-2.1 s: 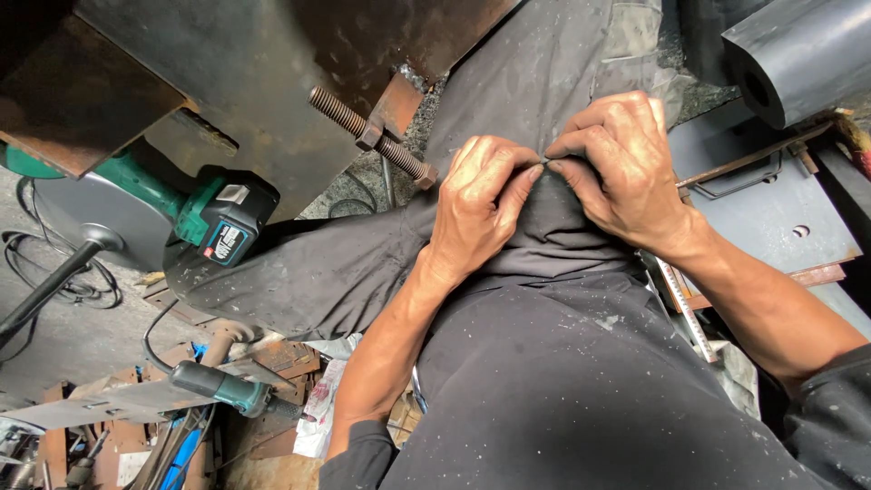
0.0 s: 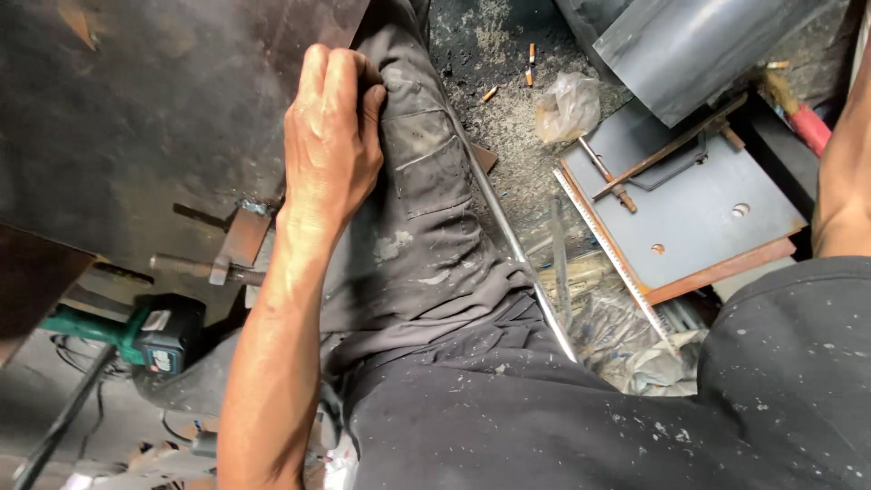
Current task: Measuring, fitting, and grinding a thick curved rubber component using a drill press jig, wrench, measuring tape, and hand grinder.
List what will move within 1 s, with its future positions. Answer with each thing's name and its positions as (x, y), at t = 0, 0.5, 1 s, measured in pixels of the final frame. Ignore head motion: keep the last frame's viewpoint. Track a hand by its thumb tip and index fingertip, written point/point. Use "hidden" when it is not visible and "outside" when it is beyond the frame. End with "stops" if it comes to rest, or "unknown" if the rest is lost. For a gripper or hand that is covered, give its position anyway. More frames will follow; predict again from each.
left hand: (378, 84)/(364, 81) (375, 80)/(367, 73) (354, 72)/(345, 69)

